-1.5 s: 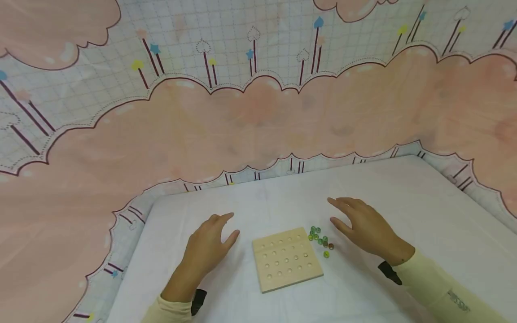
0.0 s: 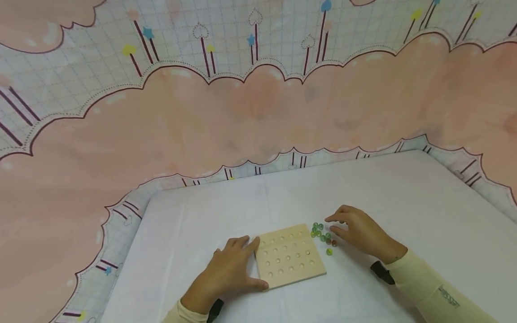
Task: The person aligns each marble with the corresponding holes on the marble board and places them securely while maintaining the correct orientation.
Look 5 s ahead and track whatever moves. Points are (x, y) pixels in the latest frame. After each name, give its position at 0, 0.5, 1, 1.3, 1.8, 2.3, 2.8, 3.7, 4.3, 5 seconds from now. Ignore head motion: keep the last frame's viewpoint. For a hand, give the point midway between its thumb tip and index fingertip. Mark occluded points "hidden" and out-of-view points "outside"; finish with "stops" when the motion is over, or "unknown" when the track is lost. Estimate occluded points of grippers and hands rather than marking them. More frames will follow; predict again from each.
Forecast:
right hand: (323, 227) (322, 234) (322, 235) (321, 235) (322, 236) (322, 236) (323, 237) (324, 233) (320, 234) (315, 240)

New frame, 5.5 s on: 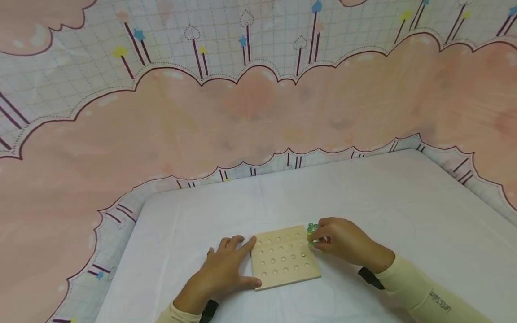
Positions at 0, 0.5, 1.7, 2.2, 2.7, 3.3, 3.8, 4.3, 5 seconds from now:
green glass marble: (311, 244) (306, 252) (307, 265) stops
right hand: (306, 246) (302, 254) (301, 266) (301, 266) (301, 265) (302, 263) (306, 257) (313, 247) (317, 242)

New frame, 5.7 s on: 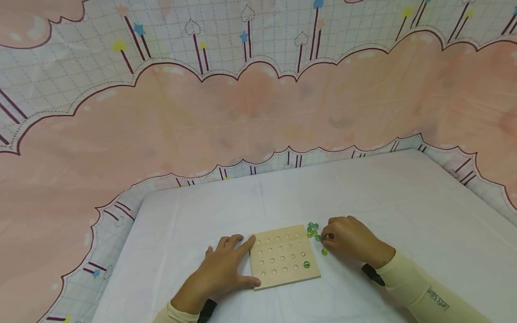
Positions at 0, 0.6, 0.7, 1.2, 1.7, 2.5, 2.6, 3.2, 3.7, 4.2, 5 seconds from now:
dark olive-brown marble: (323, 240) (323, 240) (323, 240) (322, 238) (316, 239) (303, 247) (302, 248) (302, 252) stops
right hand: (317, 242) (318, 242) (318, 242) (316, 240) (311, 242) (298, 249) (298, 250) (299, 253) (298, 255) (297, 255) (302, 248)

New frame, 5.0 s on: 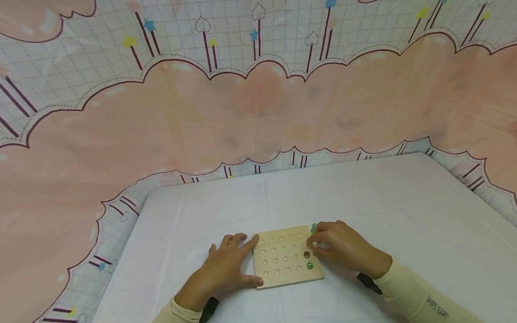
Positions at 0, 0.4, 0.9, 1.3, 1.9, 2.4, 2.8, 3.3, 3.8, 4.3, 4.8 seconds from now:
red-brown marble: hidden hidden hidden hidden (332, 242) (332, 242) (332, 242) (331, 241) (331, 242) (327, 238) (321, 237)
right hand: (306, 249) (312, 241) (316, 236) (319, 235) (323, 242) (325, 242) (325, 243) (324, 243) (324, 243) (322, 240) (315, 241)

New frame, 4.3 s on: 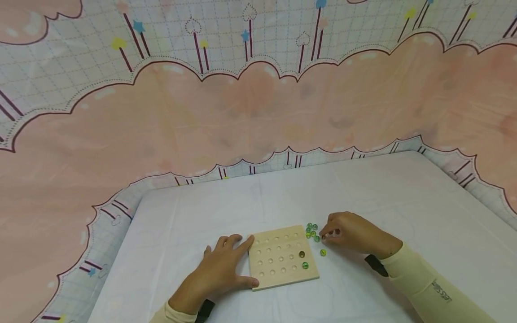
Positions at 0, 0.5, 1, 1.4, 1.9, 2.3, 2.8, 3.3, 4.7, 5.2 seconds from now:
red-brown marble: (323, 238) (317, 237) (307, 239) (300, 242) stops
right hand: (318, 240) (311, 241) (302, 243) (295, 244) (294, 245) (294, 245) (294, 244) (300, 235) (311, 227) (311, 227)

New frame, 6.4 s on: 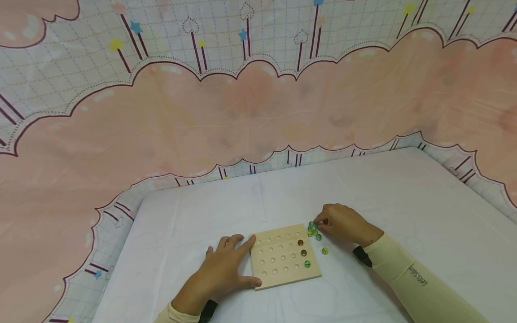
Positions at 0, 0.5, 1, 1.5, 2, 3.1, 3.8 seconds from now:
green glass marble: (317, 224) (316, 225) (315, 222) (307, 224) (298, 229) (296, 232) (297, 233)
right hand: (312, 226) (313, 227) (310, 225) (302, 226) (294, 232) stops

